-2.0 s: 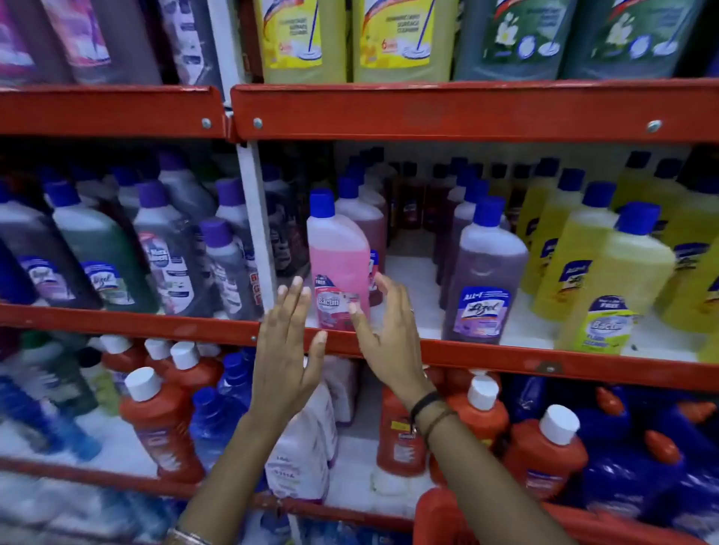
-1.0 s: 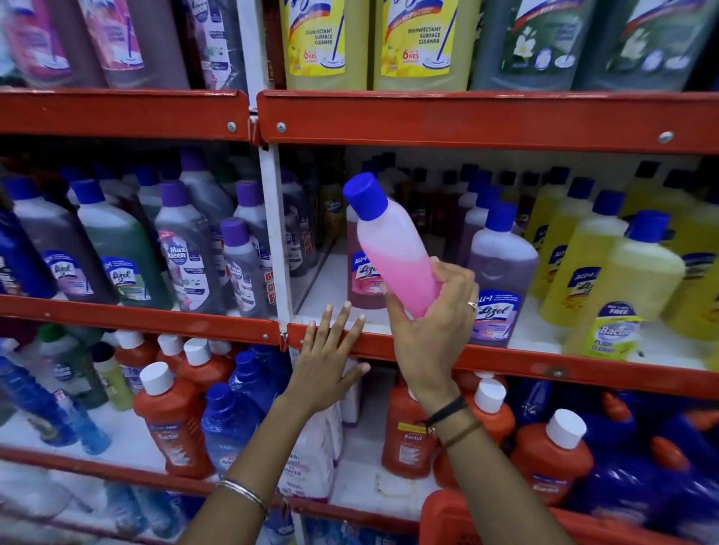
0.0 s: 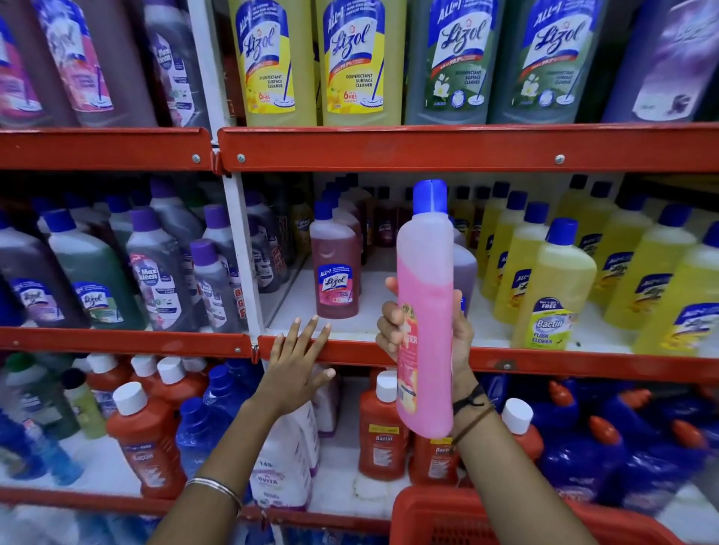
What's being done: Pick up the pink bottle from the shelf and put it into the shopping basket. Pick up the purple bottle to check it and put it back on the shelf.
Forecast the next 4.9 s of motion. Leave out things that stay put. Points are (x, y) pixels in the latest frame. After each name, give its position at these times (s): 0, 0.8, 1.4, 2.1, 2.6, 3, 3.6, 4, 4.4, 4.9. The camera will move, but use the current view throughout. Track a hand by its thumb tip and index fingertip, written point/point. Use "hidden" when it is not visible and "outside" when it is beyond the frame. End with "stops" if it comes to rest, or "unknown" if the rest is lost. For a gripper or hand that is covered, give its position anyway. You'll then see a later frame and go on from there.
pink bottle with blue cap: (426, 315) (520, 485) outside outside stops
purple Lizol bottle: (463, 275) (463, 275) (463, 275) (463, 275) (463, 275) (443, 284) (464, 257) (483, 273) (489, 299) (465, 263)
left hand: (334, 367)/(327, 324) (525, 492)/(507, 442) outside outside/(478, 514) (403, 364)/(382, 326) (405, 371)/(392, 324) stops
right hand: (425, 283)/(365, 284) (515, 513)/(515, 449) outside outside/(514, 539) (470, 353)/(473, 333) (439, 311)/(460, 281) (454, 296)/(492, 285) (462, 304)/(502, 295) (508, 302)/(459, 296) (471, 280)/(473, 260)

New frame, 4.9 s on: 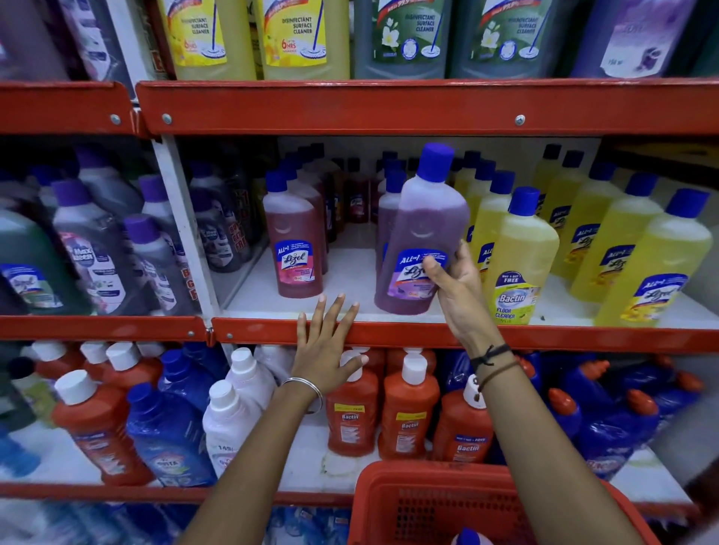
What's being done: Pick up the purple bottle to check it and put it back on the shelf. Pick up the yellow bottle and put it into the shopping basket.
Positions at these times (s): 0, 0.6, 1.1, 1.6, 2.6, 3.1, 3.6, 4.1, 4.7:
purple Lizol bottle: (421, 236) (405, 258) stops
yellow Bactin floor cleaner bottle: (520, 261) (520, 261) (520, 261) (519, 261) (524, 244) (513, 259) (501, 276) (539, 396) outside
left hand: (369, 353)/(356, 302) (370, 351)/(357, 302) (368, 354)/(354, 303) (385, 354)/(357, 301) (375, 363)/(356, 306) (378, 365)/(356, 307) (370, 365)/(358, 306) (511, 400)/(488, 344) outside
right hand: (426, 253)/(432, 233) (405, 278)/(418, 259) (438, 295)/(451, 272) (512, 293)/(540, 258) (499, 289)/(557, 272) unknown

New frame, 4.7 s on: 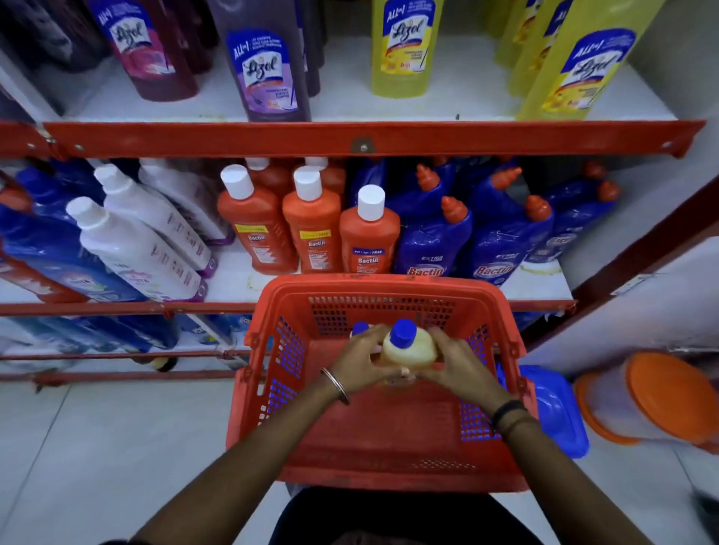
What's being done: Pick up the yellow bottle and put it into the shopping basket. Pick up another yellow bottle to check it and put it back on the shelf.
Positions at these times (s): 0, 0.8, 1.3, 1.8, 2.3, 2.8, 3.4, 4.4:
yellow Bactin floor cleaner bottle: (408, 349) (403, 384) (423, 388) hidden hidden hidden hidden hidden
yellow Lizol bottle: (590, 56) (590, 56) (590, 56) (602, 19) outside outside (581, 47) (603, 12)
left hand: (412, 374)/(404, 336) (377, 388)/(382, 364) (409, 219)/(406, 190) (403, 149)/(384, 95) (398, 152)/(382, 98) (404, 149)/(383, 98) (397, 154)/(386, 95) (403, 149)/(387, 94)
right hand: (413, 376)/(419, 344) (423, 386)/(414, 367) (473, 227)/(476, 212) (589, 61)/(637, 24) (584, 29)/outside (561, 54)/(640, 20) (595, 2)/(495, 12) (619, 15)/(609, 3)

